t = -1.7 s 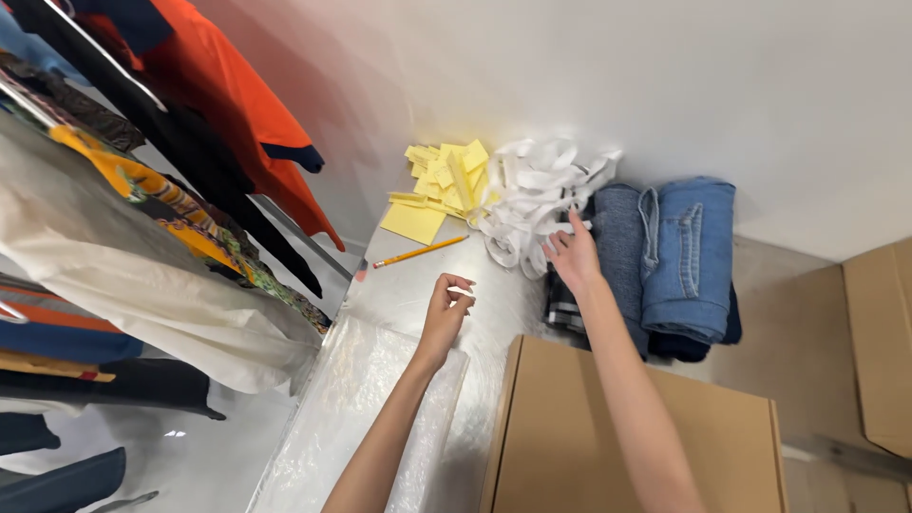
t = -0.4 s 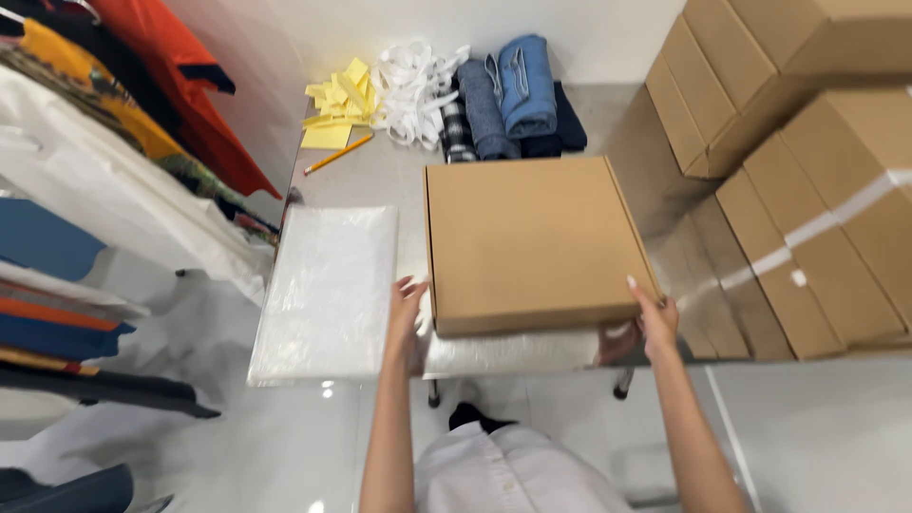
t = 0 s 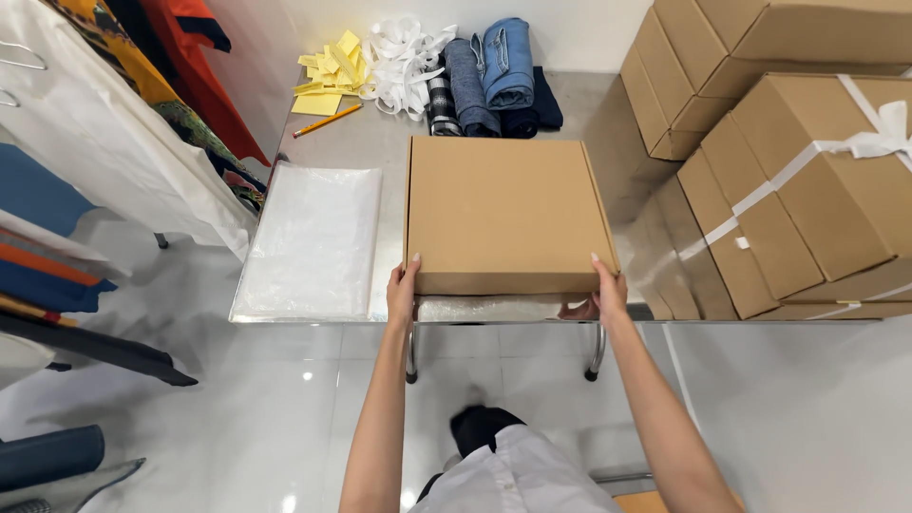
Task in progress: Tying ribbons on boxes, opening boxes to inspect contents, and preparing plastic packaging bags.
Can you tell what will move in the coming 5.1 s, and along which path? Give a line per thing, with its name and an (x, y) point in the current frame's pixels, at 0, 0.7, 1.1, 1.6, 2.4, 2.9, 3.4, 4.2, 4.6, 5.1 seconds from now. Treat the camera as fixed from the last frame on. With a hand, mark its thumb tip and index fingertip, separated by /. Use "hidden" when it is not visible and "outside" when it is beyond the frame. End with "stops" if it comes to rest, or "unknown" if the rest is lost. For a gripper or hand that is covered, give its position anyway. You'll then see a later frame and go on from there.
plain cardboard mailer box: (506, 214) (509, 220) (512, 225) (526, 227) (533, 164) (521, 145) stops
left hand: (426, 250)/(411, 257) (412, 264)/(406, 278) (415, 278)/(408, 296) (425, 267)/(437, 266) (427, 117)/(423, 126) (427, 89)/(423, 90) (438, 153)/(439, 158) (465, 230)/(434, 225) (470, 234)/(433, 237) (485, 233)/(453, 246)
right hand: (590, 255)/(611, 267) (619, 280)/(601, 312) (632, 279)/(601, 310) (659, 269)/(641, 283) (690, 107)/(649, 126) (632, 116)/(631, 113) (612, 146)/(612, 144) (566, 236)/(583, 217) (565, 233)/(597, 216) (564, 218)/(571, 229)

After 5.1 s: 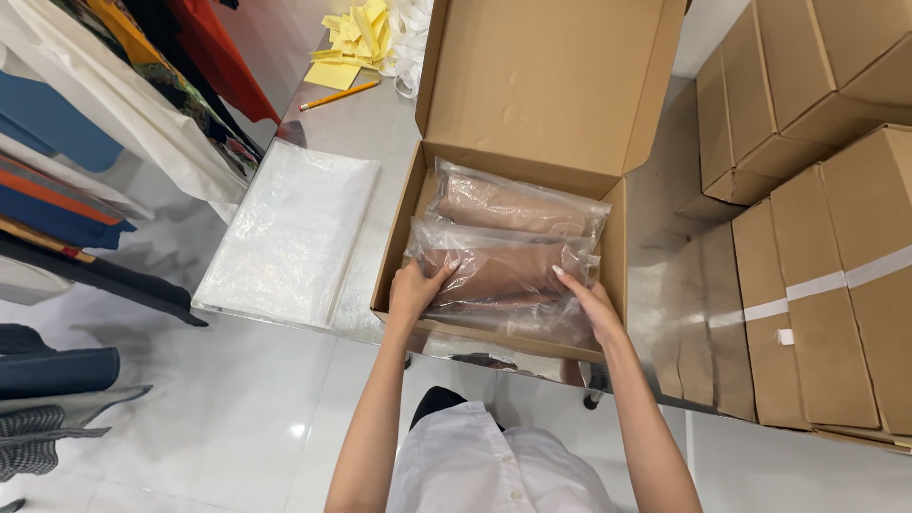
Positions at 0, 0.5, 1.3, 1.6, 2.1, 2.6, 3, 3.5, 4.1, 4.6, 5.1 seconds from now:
reddish-brown rolled garment in clear bag: (502, 271) (505, 268) (558, 253) (652, 294) (695, 326) (705, 323) (714, 325) stops
tan rolled garment in clear bag: (516, 208) (516, 208) (516, 208) (516, 208) (516, 208) (516, 208) (516, 208) (505, 219) (549, 218) (707, 228) (661, 230)
left hand: (457, 265)/(425, 268) (441, 259)/(440, 256) (472, 205)/(473, 212) (595, 229)/(589, 217) (573, 269)/(568, 256) (564, 288)/(561, 283) (509, 257)/(506, 253) (434, 237)/(418, 245) (464, 212)/(461, 213) (517, 210)/(522, 218) (504, 230)/(511, 238)
right hand: (551, 266)/(565, 274) (547, 276)/(576, 278) (636, 243)/(635, 246) (725, 316)/(707, 317) (740, 368)/(717, 370) (699, 367)/(776, 417) (572, 247)/(605, 246) (569, 197)/(576, 230) (615, 243)/(612, 242) (731, 311)/(715, 300) (651, 270)/(681, 275)

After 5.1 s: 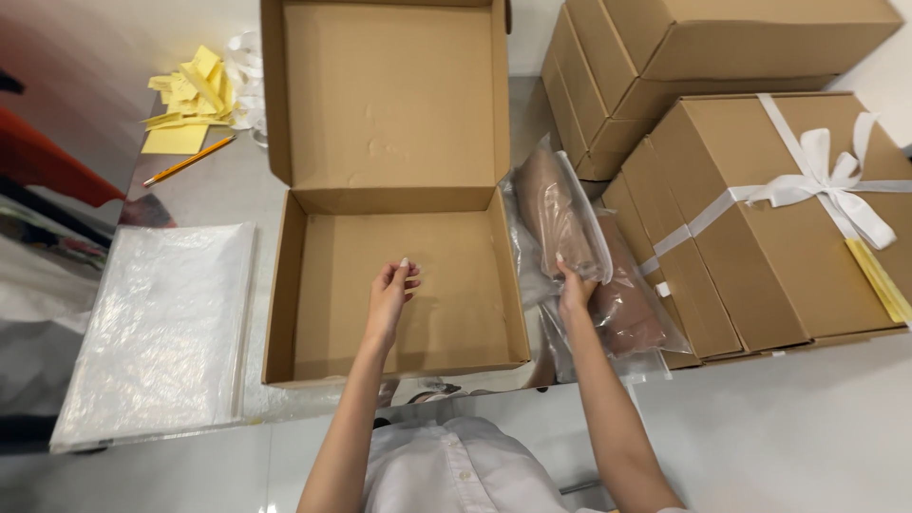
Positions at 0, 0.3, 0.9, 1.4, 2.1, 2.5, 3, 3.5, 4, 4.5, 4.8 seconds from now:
plain cardboard mailer box: (395, 202) (395, 202) (395, 202) (380, 185) (391, 206) (352, 280) (377, 332) (382, 326) stops
left hand: (406, 262)/(416, 267) (394, 268)/(403, 272) (289, 213)/(290, 216) (275, 120)/(277, 133) (282, 187)/(282, 183) (188, 245)/(107, 164) (244, 411)/(247, 386) (283, 449)/(282, 405) (275, 457)/(281, 394) (268, 454)/(278, 387) (318, 438)/(283, 380)
right hand: (553, 257)/(579, 254) (566, 267)/(586, 268) (494, 234)/(493, 208) (488, 229)/(483, 208) (495, 201)/(535, 189) (562, 235)/(604, 191) (540, 356)/(524, 333) (516, 383)/(505, 345) (522, 384)/(504, 334) (518, 397)/(500, 332) (473, 414)/(488, 334)

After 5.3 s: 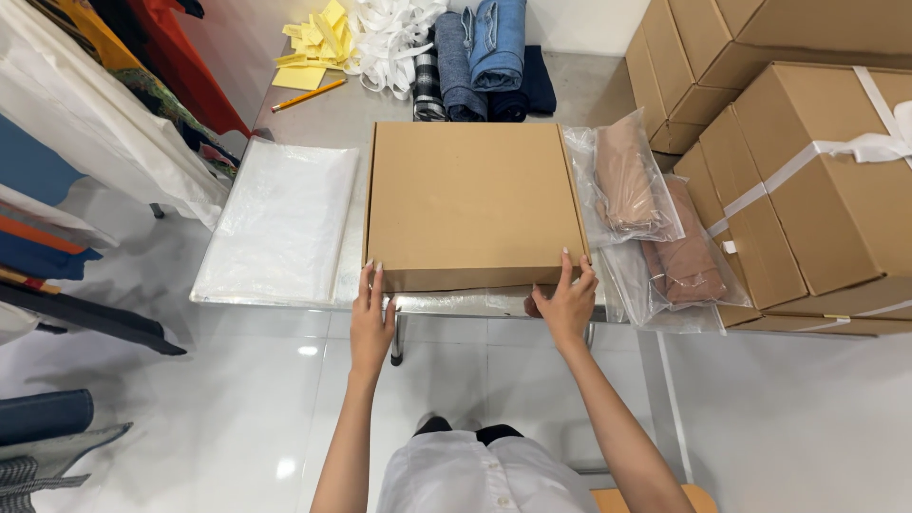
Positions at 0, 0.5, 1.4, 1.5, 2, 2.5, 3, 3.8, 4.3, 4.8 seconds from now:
plain cardboard mailer box: (473, 204) (478, 212) (575, 40) (609, 12) outside outside outside (739, 12) stops
tan rolled garment in clear bag: (623, 180) (623, 180) (623, 180) (623, 180) (623, 180) (623, 180) (623, 180) (623, 180) (623, 180) (591, 195)
left hand: (392, 301)/(381, 266) (368, 251)/(370, 269) (477, 116)/(481, 128) (532, 85)/(527, 100) outside outside outside (737, 43)/(711, 40) (582, 207)/(544, 209) (551, 221)/(537, 217)
right hand: (538, 289)/(565, 253) (542, 297)/(563, 252) (705, 130)/(762, 84) (740, 113)/(802, 65) outside outside outside outside (848, 179)/(845, 168) (684, 219)/(680, 211)

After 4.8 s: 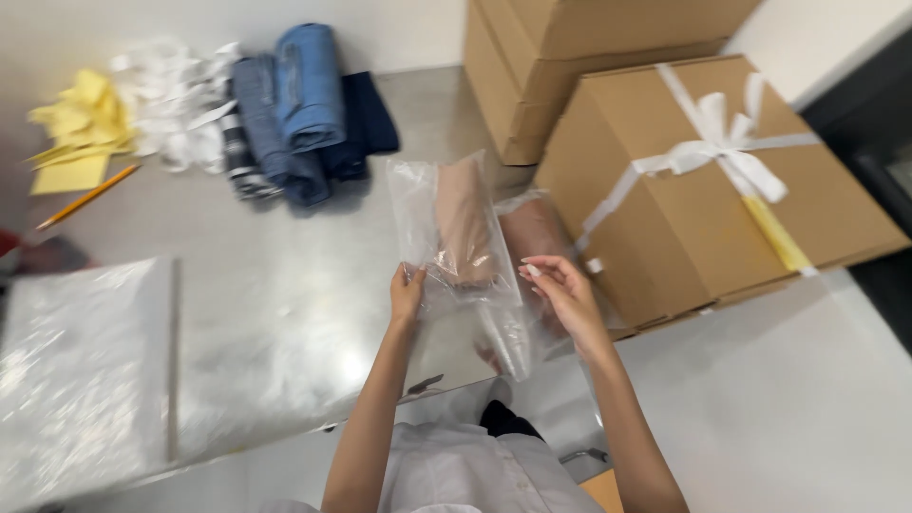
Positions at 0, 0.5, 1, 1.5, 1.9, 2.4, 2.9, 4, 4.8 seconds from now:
tan rolled garment in clear bag: (456, 235) (354, 300) (343, 297) (244, 335) (282, 331) (277, 314) (279, 312) (258, 308) (242, 318)
left hand: (425, 268)/(413, 263) (299, 365)/(269, 356) (324, 334)/(319, 327) (215, 365)/(250, 365) (274, 376)/(261, 373) (246, 354)/(250, 348) (288, 310)/(268, 286) (383, 281)/(393, 291) (309, 259)/(309, 251)
right hand: (533, 273)/(530, 260) (386, 329)/(401, 307) (340, 324)/(379, 290) (247, 392)/(258, 339) (372, 300)/(389, 269) (444, 246)/(455, 243) (443, 263)/(451, 254) (392, 292)/(390, 281) (323, 262)/(319, 259)

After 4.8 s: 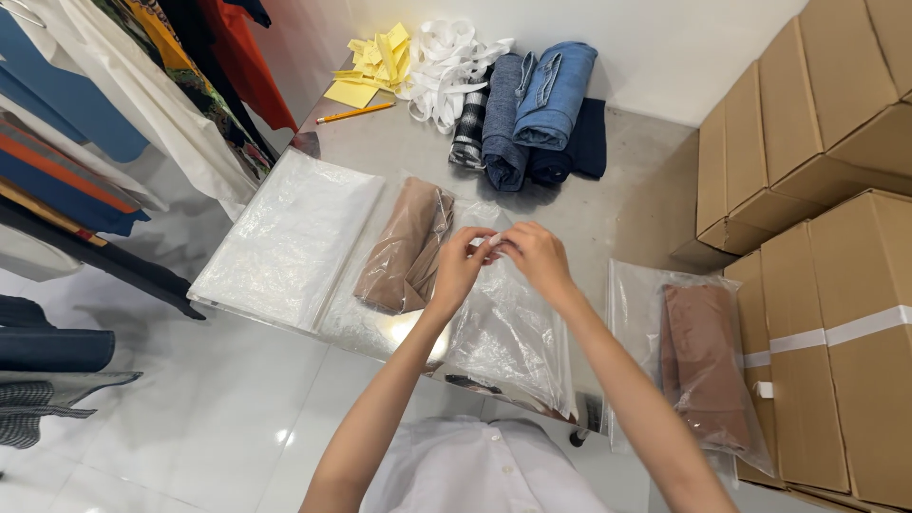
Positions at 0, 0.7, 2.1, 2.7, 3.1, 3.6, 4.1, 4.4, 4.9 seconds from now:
left hand: (494, 239)/(496, 234) (485, 223)/(488, 236) (483, 247)/(471, 252) (473, 250)/(476, 255) (476, 254)/(472, 260) (510, 276)/(505, 282) (554, 273)/(548, 274) (534, 267)/(530, 274) (544, 263)/(562, 266)
right hand: (499, 248)/(498, 243) (483, 239)/(497, 245) (493, 298)/(494, 302) (476, 270)/(482, 268) (478, 262)/(475, 279) (522, 291)/(529, 292) (571, 284)/(567, 275) (561, 273)/(551, 274) (492, 257)/(481, 263)

